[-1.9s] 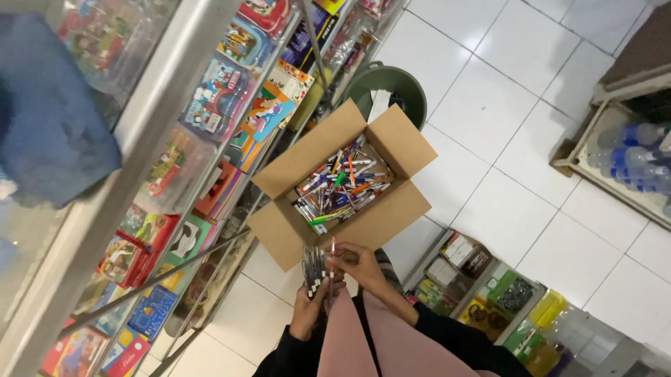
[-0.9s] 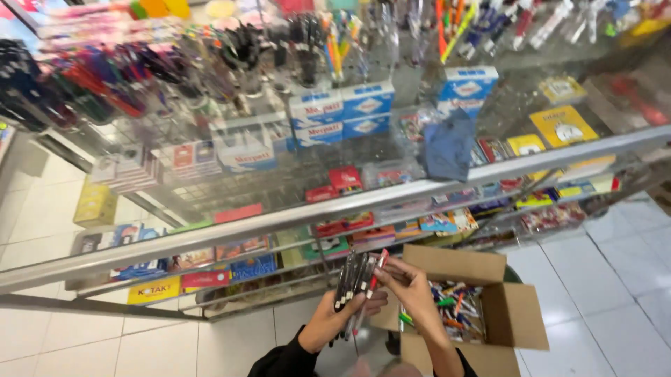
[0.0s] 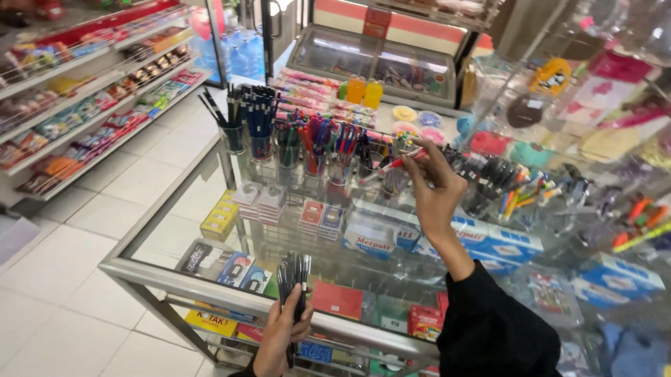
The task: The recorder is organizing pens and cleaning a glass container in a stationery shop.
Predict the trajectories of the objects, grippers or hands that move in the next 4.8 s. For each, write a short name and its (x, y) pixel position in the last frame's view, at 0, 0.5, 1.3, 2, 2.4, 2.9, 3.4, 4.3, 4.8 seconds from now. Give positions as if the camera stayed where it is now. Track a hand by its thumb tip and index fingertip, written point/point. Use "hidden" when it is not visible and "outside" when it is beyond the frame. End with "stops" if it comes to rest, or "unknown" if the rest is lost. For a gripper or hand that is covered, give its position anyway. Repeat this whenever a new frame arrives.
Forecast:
red pen: (390, 165) (340, 135) (344, 137) (353, 141) stops
bunch of black pens: (294, 290) (293, 236) (295, 230) (336, 234) (352, 249) (353, 247) (320, 229) (314, 239) (320, 240)
black pen with white label: hidden hidden hidden hidden (376, 240) (377, 242) (435, 165) (481, 196) (481, 169)
left hand: (296, 286)/(309, 296) (297, 240)/(313, 245) (298, 235)/(314, 246) (340, 242)/(350, 255) (355, 255)/(369, 260) (360, 250)/(376, 256) (325, 229)/(338, 230) (318, 240)/(330, 239) (323, 243)/(335, 242)
right hand: (406, 158)/(416, 139) (342, 143)/(344, 124) (349, 148)/(350, 125) (345, 223)/(344, 225) (373, 228)/(369, 229) (381, 236)/(376, 228) (454, 168)/(458, 154) (481, 191)/(487, 184) (479, 163)/(489, 154)

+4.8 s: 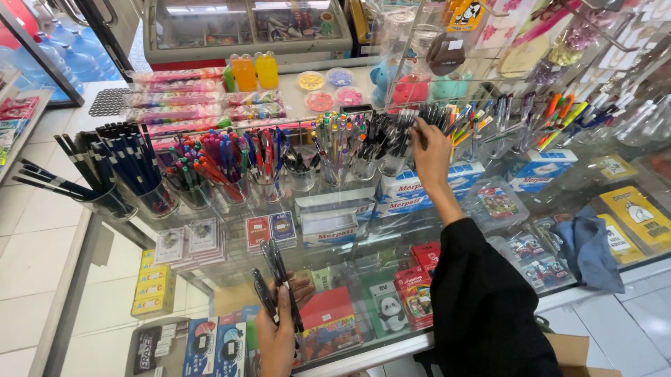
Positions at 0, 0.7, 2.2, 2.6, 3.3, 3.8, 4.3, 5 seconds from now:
bunch of black pens: (277, 288) (346, 278) (414, 233) (469, 137) (434, 133) stops
blue cloth: (589, 249) (589, 249) (589, 249) (589, 249) (589, 249) (589, 249) (585, 252) (428, 304)
left hand: (282, 288)/(293, 276) (354, 291)/(365, 290) (429, 237)/(424, 227) (461, 150)/(463, 135) (425, 137)/(443, 100) (446, 178)/(452, 146) (327, 318)/(325, 284) (323, 326)/(321, 294)
right hand: (412, 128)/(419, 115) (359, 264)/(348, 259) (429, 232)/(412, 223) (475, 143)/(477, 127) (441, 120)/(436, 114) (502, 146)/(500, 129) (537, 264)/(572, 238) (438, 339)/(438, 307)

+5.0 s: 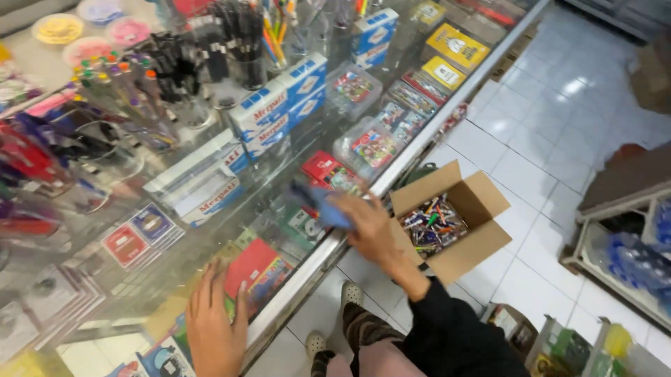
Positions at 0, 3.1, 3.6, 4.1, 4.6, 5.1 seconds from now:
blue cloth: (325, 204) (290, 256) (376, 126) stops
clear glass cup: (281, 61) (281, 61) (281, 61) (281, 61) (288, 54) (300, 74)
bunch of orange, yellow and green pens: (275, 26) (275, 26) (275, 26) (275, 26) (285, 18) (296, 40)
right hand: (350, 226)/(334, 201) (318, 246)/(304, 237) (397, 133)/(381, 122) (301, 56)/(285, 32) (304, 57)/(299, 48) (311, 79)/(313, 65)

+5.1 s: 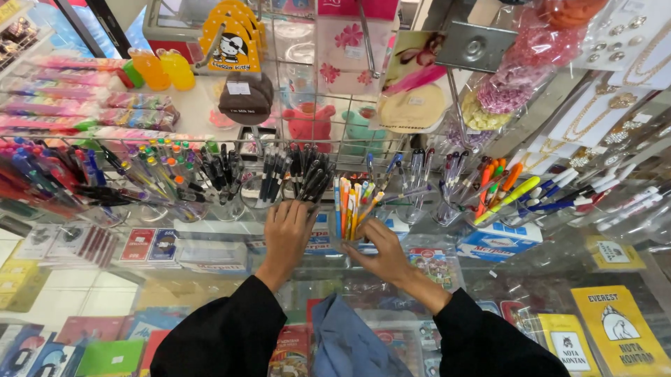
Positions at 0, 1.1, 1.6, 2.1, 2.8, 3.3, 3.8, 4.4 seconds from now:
blue cloth: (354, 339) (354, 339) (354, 339) (354, 339) (334, 339) (357, 331) (338, 191) (333, 228)
clear glass cup: (353, 230) (332, 268) (340, 263) (342, 256) (332, 257) (297, 232) (280, 227) (283, 226)
bunch of orange, yellow and green pens: (355, 208) (337, 242) (378, 235) (512, 269) (538, 300) stops
left hand: (316, 212)/(310, 205) (349, 289)/(334, 254) (350, 286)/(334, 237) (352, 282)/(339, 225) (344, 262)/(332, 230) (328, 243)/(297, 210) (312, 230)/(280, 204) (315, 231)/(284, 204)
right hand: (346, 247)/(358, 237) (323, 272)/(338, 212) (347, 242)/(348, 239) (494, 273)/(512, 257) outside/(325, 320) (370, 348)/(361, 320) (328, 217)/(337, 186) (338, 262)/(332, 229)

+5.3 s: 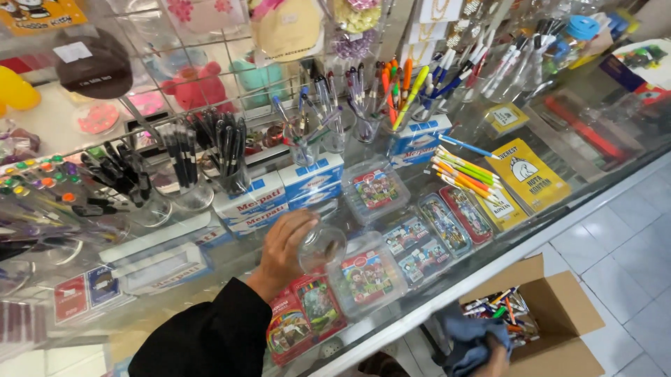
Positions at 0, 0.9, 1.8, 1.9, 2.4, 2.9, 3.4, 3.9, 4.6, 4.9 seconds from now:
blue cloth: (472, 337) (405, 240) (391, 230) (396, 236) (392, 279) (463, 255) (467, 298) (447, 271) (423, 269) (403, 234)
clear glass cup: (320, 246) (427, 257) (399, 220) (402, 220) (412, 244) (399, 224) (428, 292) (427, 285) (395, 213) (413, 230)
left hand: (337, 246)/(320, 223) (444, 281)/(462, 271) (425, 242)/(411, 199) (424, 243)/(417, 208) (424, 278)/(439, 216) (413, 262)/(414, 187) (453, 322)/(461, 257) (441, 323)/(442, 245) (393, 208)/(409, 199) (438, 248)/(417, 220)
right hand: (490, 337)/(483, 328) (415, 292)/(414, 272) (399, 258)/(395, 232) (408, 257)/(399, 233) (401, 252)/(393, 236) (485, 263)/(472, 237) (510, 327)/(450, 274) (449, 302)/(427, 246) (435, 292)/(438, 267) (399, 281)/(409, 244)

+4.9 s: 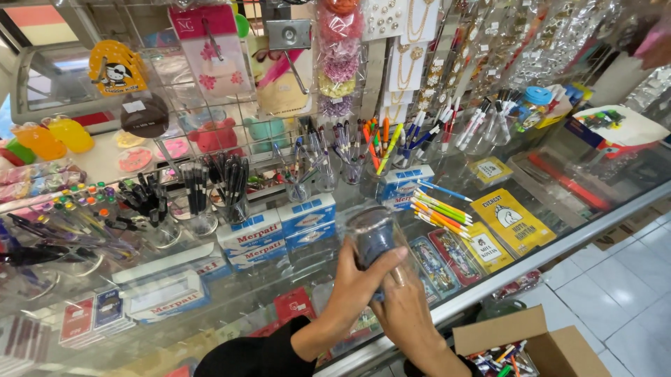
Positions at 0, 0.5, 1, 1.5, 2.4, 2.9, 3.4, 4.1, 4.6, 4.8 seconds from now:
blue cloth: (375, 249) (408, 300) (388, 282) (372, 294) (394, 255) (452, 288) (456, 252) stops
clear glass cup: (376, 239) (385, 240) (380, 237) (372, 241) (369, 259) (385, 260) (373, 246) (390, 264) (377, 253) (378, 252)
left hand: (393, 249)/(382, 233) (395, 267)/(405, 231) (398, 253)/(397, 223) (378, 262)/(393, 221) (389, 289)/(383, 253) (406, 290)/(397, 239) (361, 223)/(373, 229) (396, 295)/(393, 235) (388, 279)/(384, 230) (388, 276)/(379, 230)
right hand: (375, 293)/(381, 257) (405, 271)/(397, 252) (392, 288)/(388, 271) (420, 246)/(392, 226) (379, 279)/(391, 249) (500, 263)/(460, 275) (399, 268)/(406, 222) (403, 259)/(397, 255) (442, 215)/(446, 190) (438, 226)/(440, 193)

